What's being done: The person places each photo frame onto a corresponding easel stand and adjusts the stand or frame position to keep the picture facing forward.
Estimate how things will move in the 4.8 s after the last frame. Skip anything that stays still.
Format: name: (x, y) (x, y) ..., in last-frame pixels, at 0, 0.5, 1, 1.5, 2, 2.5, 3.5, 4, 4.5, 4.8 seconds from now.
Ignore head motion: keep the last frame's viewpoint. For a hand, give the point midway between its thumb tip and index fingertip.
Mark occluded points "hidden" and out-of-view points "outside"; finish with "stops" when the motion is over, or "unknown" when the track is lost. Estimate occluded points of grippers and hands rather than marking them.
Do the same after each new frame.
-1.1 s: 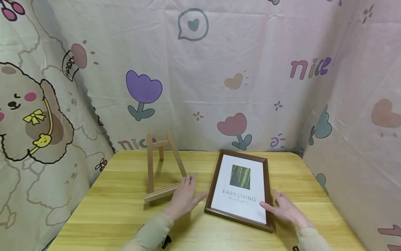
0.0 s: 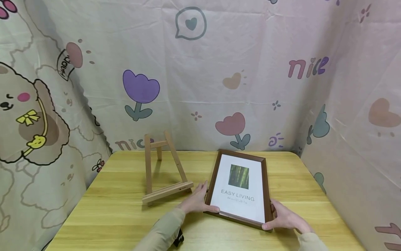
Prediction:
brown wooden photo frame: (239, 188) (239, 188) (239, 188) (239, 183) (239, 179) (239, 176) (237, 166) (236, 160) (234, 153) (232, 151)
left hand: (209, 196) (210, 199) (212, 200) (211, 198) (210, 196) (210, 194) (209, 187) unknown
right hand: (264, 215) (262, 216) (265, 215) (262, 211) (264, 208) (264, 206) (263, 197) (262, 190) (260, 185) (257, 182)

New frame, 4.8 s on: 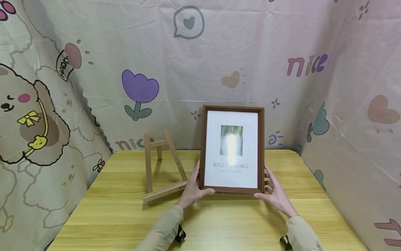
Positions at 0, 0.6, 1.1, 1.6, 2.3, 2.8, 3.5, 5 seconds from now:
brown wooden photo frame: (231, 150) (223, 145) (215, 143) (206, 141) (195, 141) (186, 142) (174, 143) (158, 148)
left hand: (203, 176) (196, 174) (188, 172) (179, 172) (167, 174) (159, 175) (148, 179) (132, 184)
right hand: (257, 181) (248, 175) (241, 171) (233, 169) (222, 167) (214, 166) (203, 166) (188, 169)

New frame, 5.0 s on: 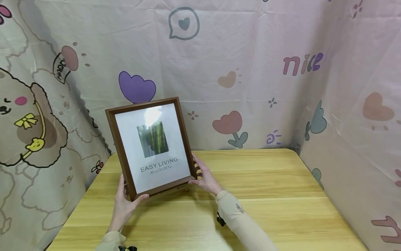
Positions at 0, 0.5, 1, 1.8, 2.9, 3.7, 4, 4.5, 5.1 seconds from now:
brown wooden photo frame: (155, 149) (154, 149) (154, 150) (155, 150) (155, 149) (158, 149) (160, 147) (164, 146) (169, 145)
small wooden easel stand: (165, 192) (165, 192) (165, 192) (165, 192) (167, 192) (168, 192) (170, 190) (173, 189) (176, 188)
left hand: (129, 184) (130, 185) (128, 184) (131, 185) (133, 187) (134, 183) (137, 183) (139, 181) (143, 179)
right hand: (185, 169) (185, 170) (184, 170) (185, 169) (186, 172) (186, 171) (187, 171) (191, 170) (195, 169)

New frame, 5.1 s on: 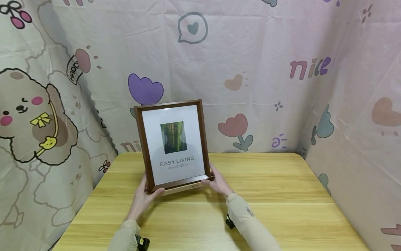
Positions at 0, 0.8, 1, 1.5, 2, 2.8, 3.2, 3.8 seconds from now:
brown wooden photo frame: (175, 146) (179, 146) (180, 145) (183, 145) (187, 145) (193, 144) (196, 143) (200, 142)
small wooden easel stand: (182, 188) (186, 188) (187, 187) (189, 187) (192, 186) (197, 185) (199, 185) (203, 184)
left hand: (149, 179) (153, 178) (154, 177) (157, 177) (161, 175) (166, 174) (169, 173) (174, 172)
right hand: (200, 171) (204, 171) (205, 171) (207, 171) (211, 171) (217, 171) (219, 172) (223, 172)

